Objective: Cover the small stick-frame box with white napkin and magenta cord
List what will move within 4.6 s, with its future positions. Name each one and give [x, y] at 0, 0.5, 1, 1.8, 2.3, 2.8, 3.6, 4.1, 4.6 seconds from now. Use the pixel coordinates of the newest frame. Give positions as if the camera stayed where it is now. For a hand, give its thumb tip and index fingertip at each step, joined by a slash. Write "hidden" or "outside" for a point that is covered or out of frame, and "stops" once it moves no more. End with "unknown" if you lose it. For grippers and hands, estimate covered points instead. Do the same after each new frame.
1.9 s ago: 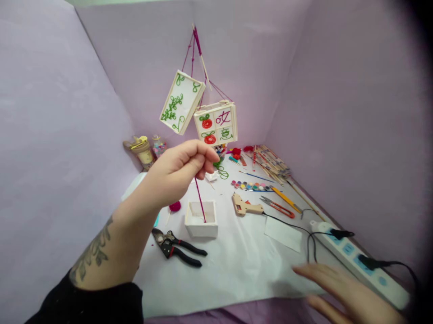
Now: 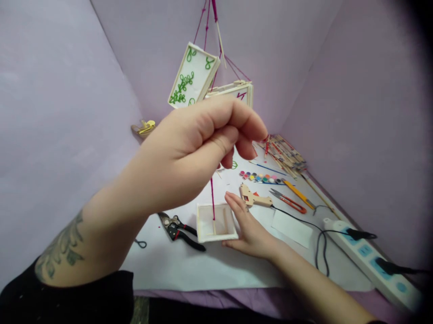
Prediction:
small white stick-frame box: [216, 222] [212, 225] [217, 203] [230, 158] [241, 155] [226, 169] [204, 144] [207, 149] [220, 166]
magenta cord: [212, 197] [210, 196] [209, 191] [214, 169] [216, 161] [204, 185] [206, 177] [223, 161] [238, 158]
left hand: [248, 135]/[269, 143] [254, 131]/[269, 136] [214, 149]/[234, 151] unknown
right hand: [222, 242]/[225, 197] [218, 242]/[216, 196] [218, 222]/[221, 181] [227, 174]/[262, 126] [238, 172]/[285, 117] [228, 185]/[252, 138] [200, 189]/[200, 176] [227, 169]/[220, 180] [244, 159]/[237, 169]

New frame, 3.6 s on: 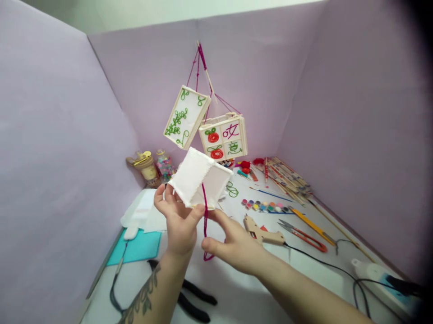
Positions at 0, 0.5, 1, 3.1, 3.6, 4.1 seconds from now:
small white stick-frame box: [201, 180] [206, 183] [222, 201] [206, 242] stops
magenta cord: [206, 221] [223, 202] [240, 198] [201, 294] [195, 285] [191, 308]
white napkin piece: [315, 268] [315, 268] [315, 268] [315, 268] [315, 268] [306, 271]
left hand: [201, 200]/[166, 185] [199, 194]/[178, 184] [211, 196]/[205, 192] [218, 282]/[227, 277] outside/[187, 322] outside/[172, 305]
right hand: [199, 239]/[199, 217] [230, 214]/[223, 226] [248, 201]/[241, 211] unknown

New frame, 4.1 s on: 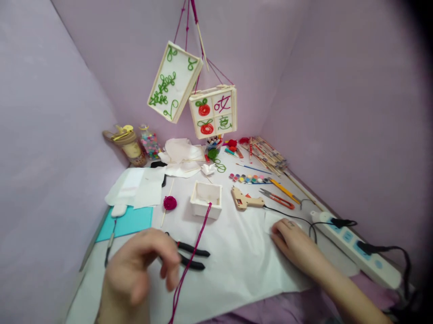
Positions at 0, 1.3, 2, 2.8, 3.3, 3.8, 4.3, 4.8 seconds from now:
white napkin piece: [279, 223] [218, 229] [205, 196] stops
left hand: [144, 289]/[175, 257] [217, 232]/[226, 233] [197, 188]/[192, 190] [194, 182]/[190, 182] [188, 194]/[185, 189] [193, 200]/[187, 197] [195, 201]/[190, 197] [197, 207]/[190, 196]
right hand: [274, 233]/[275, 236] [231, 230]/[225, 220] [217, 189]/[221, 191] unknown

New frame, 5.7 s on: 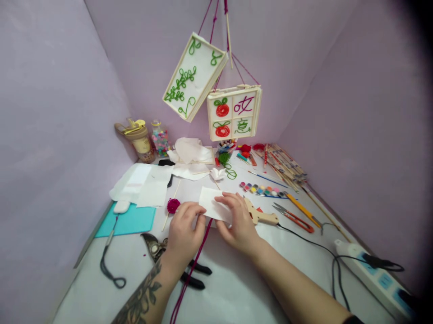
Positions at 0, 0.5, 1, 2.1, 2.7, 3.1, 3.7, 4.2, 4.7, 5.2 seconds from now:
white napkin piece: [214, 204] [214, 204] [213, 208] [210, 222] [209, 222] [201, 221] [224, 252] [225, 247] [199, 216] [200, 215]
orange-handled thread snips: [294, 218] [294, 218] [294, 218] [294, 218] [294, 218] [285, 211] [259, 209] [235, 214] [221, 248] [221, 246]
left hand: [200, 213]/[205, 213] [202, 215]/[207, 215] [201, 220]/[205, 218] [214, 225]/[194, 203] [212, 226]/[193, 204] [202, 216]/[175, 191] [220, 247]/[196, 198] [221, 251]/[229, 255] [198, 217]/[199, 213] [200, 220]/[202, 213]
right hand: [222, 219]/[219, 199] [226, 214]/[218, 199] [224, 205]/[218, 199] [225, 241]/[222, 250] [232, 221]/[232, 214] [295, 214]/[293, 210] [252, 217]/[251, 212] [222, 228]/[230, 218] [207, 241]/[204, 246] [207, 241]/[205, 245]

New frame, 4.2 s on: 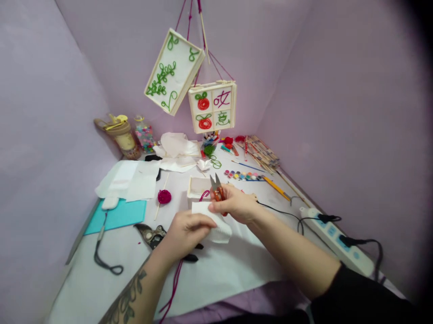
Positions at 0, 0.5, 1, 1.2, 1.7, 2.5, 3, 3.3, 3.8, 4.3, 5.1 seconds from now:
white napkin piece: [212, 221] [188, 199] [189, 199] [189, 198] [191, 195] [191, 194] [192, 194] [192, 195] [193, 194] [193, 195] [189, 191]
orange-handled thread snips: [218, 192] [208, 221] [209, 220] [209, 220] [209, 215] stops
left hand: [208, 224]/[216, 226] [187, 200]/[187, 197] [189, 202]/[191, 197] [190, 203]/[192, 197] [192, 205]/[196, 198] [192, 207]/[197, 197] [194, 206]/[198, 198] [194, 205]/[192, 194] [195, 207]/[200, 196] [196, 206]/[197, 195] [191, 201]/[190, 194]
right hand: [208, 204]/[215, 197] [195, 216]/[194, 223] [196, 217]/[195, 223] [197, 217]/[195, 223] [199, 218]/[197, 223] [199, 217]/[197, 223] [199, 217]/[198, 222] [200, 216]/[198, 222] [203, 217]/[200, 223] [201, 214]/[201, 220] [207, 208]/[198, 218]

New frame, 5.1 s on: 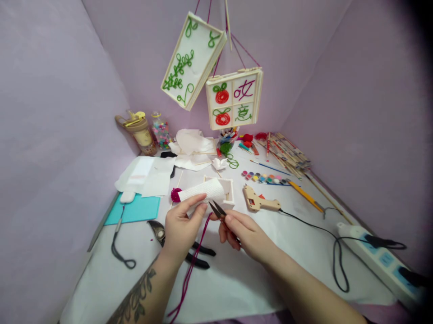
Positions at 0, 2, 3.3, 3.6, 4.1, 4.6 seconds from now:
white napkin piece: [202, 193] [230, 240] [215, 227] [212, 223] [205, 203] [207, 206]
orange-handled thread snips: [224, 219] hidden [223, 241] [223, 241] [223, 231] [253, 211]
left hand: [204, 204]/[204, 195] [210, 249]/[211, 240] [214, 225]/[209, 216] [211, 219]/[207, 212] [208, 202]/[209, 205] [210, 200]/[212, 193]
right hand: [222, 214]/[211, 222] [221, 246]/[204, 248] [219, 226]/[218, 243] [220, 224]/[215, 240] [218, 217]/[209, 222] [230, 210]/[230, 205]

